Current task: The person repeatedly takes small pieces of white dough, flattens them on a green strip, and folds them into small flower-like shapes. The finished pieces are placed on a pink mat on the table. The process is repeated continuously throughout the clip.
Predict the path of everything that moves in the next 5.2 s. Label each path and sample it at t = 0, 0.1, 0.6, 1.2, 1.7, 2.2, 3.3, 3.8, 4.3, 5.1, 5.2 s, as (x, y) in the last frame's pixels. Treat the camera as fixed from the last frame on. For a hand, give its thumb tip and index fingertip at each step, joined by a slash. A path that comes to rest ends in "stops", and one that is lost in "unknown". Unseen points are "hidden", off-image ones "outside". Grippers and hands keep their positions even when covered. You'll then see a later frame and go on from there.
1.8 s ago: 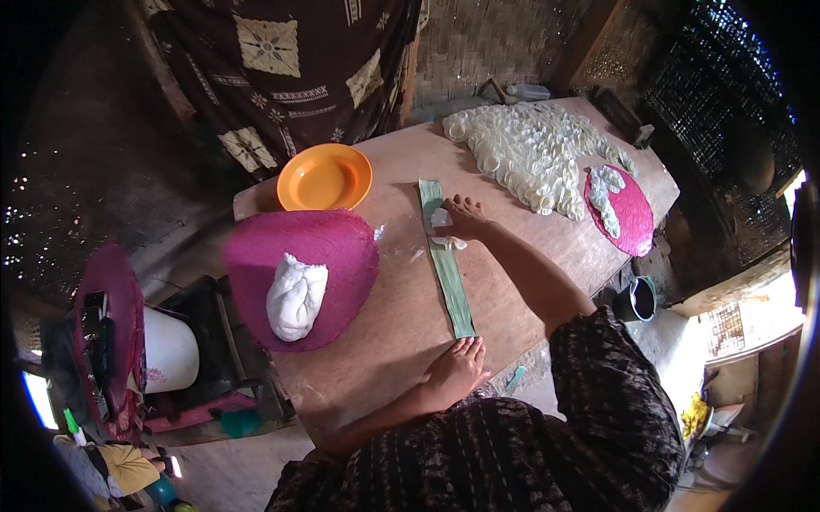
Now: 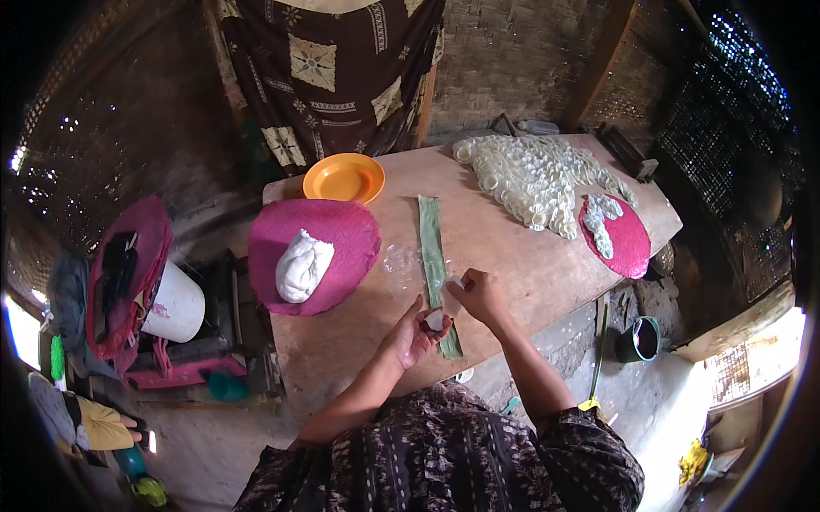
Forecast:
pleated white dough flower: (436, 320) (427, 320) (412, 299) (414, 301) (418, 313) hidden (423, 342) (423, 343) (404, 336) (383, 315) (379, 317)
left hand: (417, 296)/(441, 310) (410, 291)/(437, 304) (385, 281)/(420, 289) (388, 283)/(418, 293) (406, 292)/(418, 294) (409, 315)/(418, 316) (383, 334)/(389, 331) (390, 345)/(391, 338) (398, 332)/(398, 319) (365, 313)/(373, 300) (361, 314)/(371, 302)
right hand: (450, 285)/(463, 288) (459, 276)/(471, 281) (427, 307)/(423, 294) (429, 309)/(424, 298) (432, 315)/(431, 309) (431, 296)/(423, 301) (438, 347)/(435, 341) (430, 353)/(433, 348) (404, 312)/(409, 308) (409, 296)/(396, 303) (410, 299)/(393, 313)

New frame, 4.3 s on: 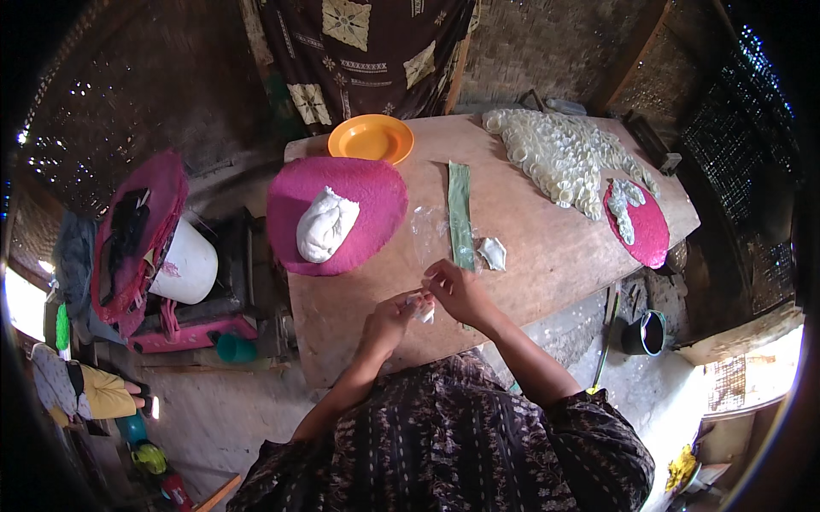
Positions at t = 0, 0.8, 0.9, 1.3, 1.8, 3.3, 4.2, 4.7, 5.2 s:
pleated white dough flower: (427, 307) (406, 284) (402, 285) (423, 283) (435, 279) (474, 318) (596, 258) (603, 246) (597, 226)
left hand: (421, 302)/(421, 289) (389, 281)/(396, 267) (384, 281)/(394, 270) (391, 277)/(408, 277) (402, 273)/(421, 272) (474, 322)/(473, 292) (583, 261)/(584, 254) (591, 249)/(594, 243) (586, 227)/(587, 221)
right hand: (429, 282)/(434, 278) (434, 266)/(421, 272) (435, 268)/(416, 282) (440, 265)/(435, 271) (454, 271)/(449, 272) (487, 319)/(482, 316) (605, 257)/(599, 250) (618, 241)/(612, 232) (612, 217)/(607, 209)

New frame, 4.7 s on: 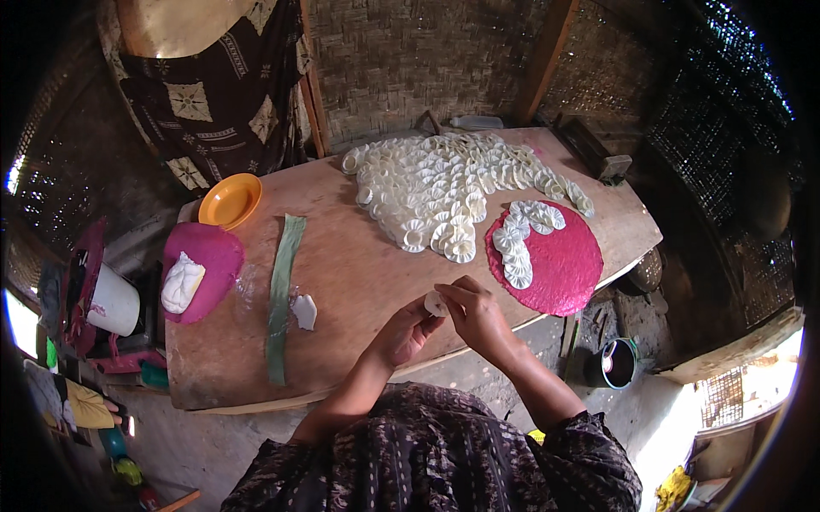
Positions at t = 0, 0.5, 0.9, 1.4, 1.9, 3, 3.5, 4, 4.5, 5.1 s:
pleated white dough flower: (436, 303) (429, 277) (396, 244) (431, 257) (552, 256) (550, 265) (548, 264) (492, 247) (387, 293) (396, 299)
left hand: (428, 305)/(439, 296) (422, 279)/(432, 269) (392, 253)/(397, 241) (403, 271)/(408, 256) (354, 278)/(360, 265) (351, 271)/(357, 258) (357, 276)/(363, 264) (404, 280)/(426, 281) (388, 308)/(389, 304) (396, 310)/(379, 286)
right hand: (448, 299)/(440, 287) (442, 266)/(434, 257) (426, 245)/(402, 224) (430, 265)/(431, 254) (554, 278)/(552, 261) (571, 273)/(564, 257) (556, 282)/(550, 264) (506, 263)/(495, 249) (420, 305)/(393, 300) (402, 303)/(400, 263)

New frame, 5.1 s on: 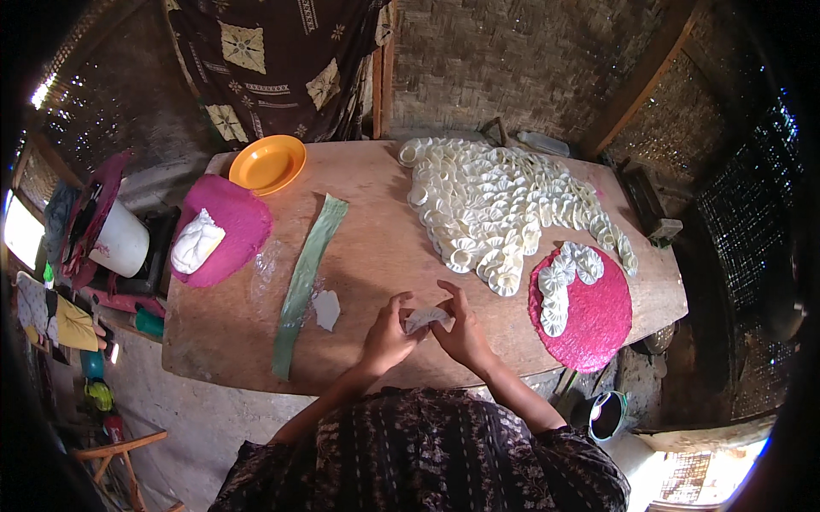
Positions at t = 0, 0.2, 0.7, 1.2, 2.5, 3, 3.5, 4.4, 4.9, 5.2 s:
small lump of white dough: (325, 308) (325, 308) (325, 308) (325, 308) (317, 308) (211, 348) (223, 296) hidden hidden hidden
pleated white dough flower: (427, 317) (429, 319) (428, 310) (472, 279) hidden hidden hidden hidden hidden hidden
left hand: (423, 327)/(412, 298) (424, 326)/(415, 293) (427, 323)/(415, 283) (406, 318)/(383, 277) (270, 313)/(292, 298) (202, 312)/(208, 324) (206, 271)/(234, 272) (214, 287)/(239, 252) (143, 250)/(155, 268) (132, 305)/(179, 266)
right hand: (433, 324)/(442, 283) (435, 323)/(443, 287) (435, 318)/(446, 285) (478, 276)/(485, 242) (311, 316)/(320, 290) (282, 224)/(271, 208) (290, 180)/(279, 172) (188, 299)/(186, 262) (187, 327)/(200, 276) (119, 365)/(111, 298)

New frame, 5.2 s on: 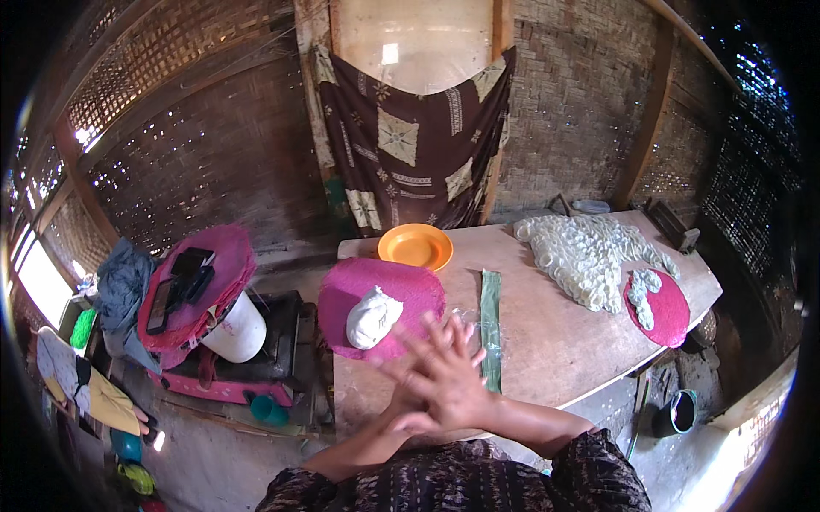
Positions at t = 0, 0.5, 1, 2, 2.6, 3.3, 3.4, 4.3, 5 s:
clear plastic sheet: (464, 320) (464, 320) (464, 320) (496, 289) (456, 372) (471, 378) (471, 371) (469, 323) (448, 366)
small lump of white dough: hidden hidden hidden (437, 342) (492, 344) (494, 372) (495, 367) (499, 306) (514, 323)
left hand: (413, 359)/(448, 317) (334, 354)/(398, 299) (408, 343)/(438, 371) (422, 311)/(445, 305) (478, 342)/(479, 327) (490, 428)/(490, 405) (492, 427)/(490, 406) (464, 325)/(448, 304) (498, 333)/(499, 332)
right hand: (392, 433)/(376, 357) (368, 431)/(339, 335) (376, 437)/(353, 359) (499, 298)/(493, 296) (489, 355)/(495, 335) (484, 390)/(501, 356) (485, 386)/(502, 351) (483, 313)/(497, 305) (513, 318)/(502, 326)

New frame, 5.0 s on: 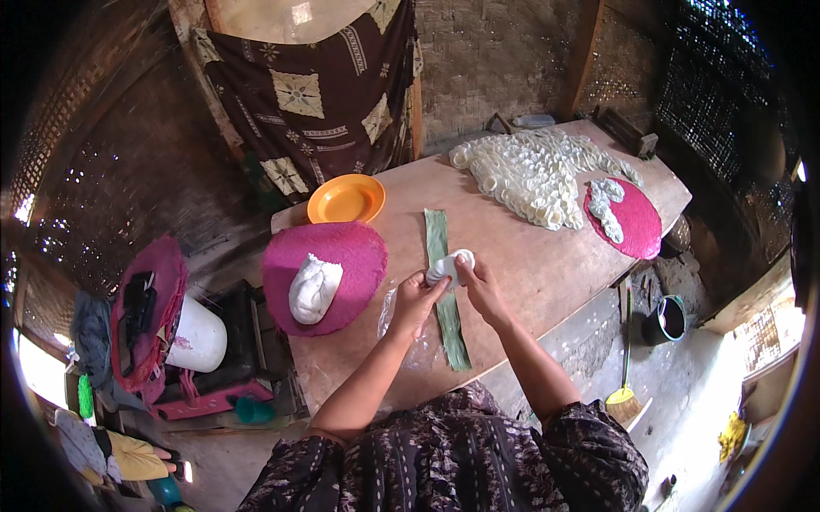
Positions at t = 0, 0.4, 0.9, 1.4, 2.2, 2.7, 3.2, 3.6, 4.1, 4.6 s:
small lump of white dough: (463, 261) (494, 270) (486, 276) stops
pleated white dough flower: (438, 271) (430, 282) (471, 300) (515, 307) (586, 282) (625, 227) (608, 207) (608, 207) (608, 207) (613, 227)
small white dough petal: hidden hidden hidden hidden hidden hidden hidden (619, 195) (631, 210) (621, 219)
left hand: (446, 277)/(448, 274) (397, 270)/(426, 271) (471, 308)/(468, 299) (519, 309)/(514, 277) (579, 272)/(567, 270) (539, 255)/(535, 253) (527, 240)/(524, 238) (525, 236)/(521, 236) (533, 236)/(529, 235) (536, 237)/(533, 235)
right hand: (460, 257)/(452, 266) (470, 273)/(463, 275) (476, 304)/(477, 294) (524, 308)/(526, 289) (593, 282)/(589, 276) (632, 241)/(625, 226) (608, 196)/(613, 182) (612, 194)/(622, 184) (633, 227)/(630, 213) (626, 237)/(619, 220)

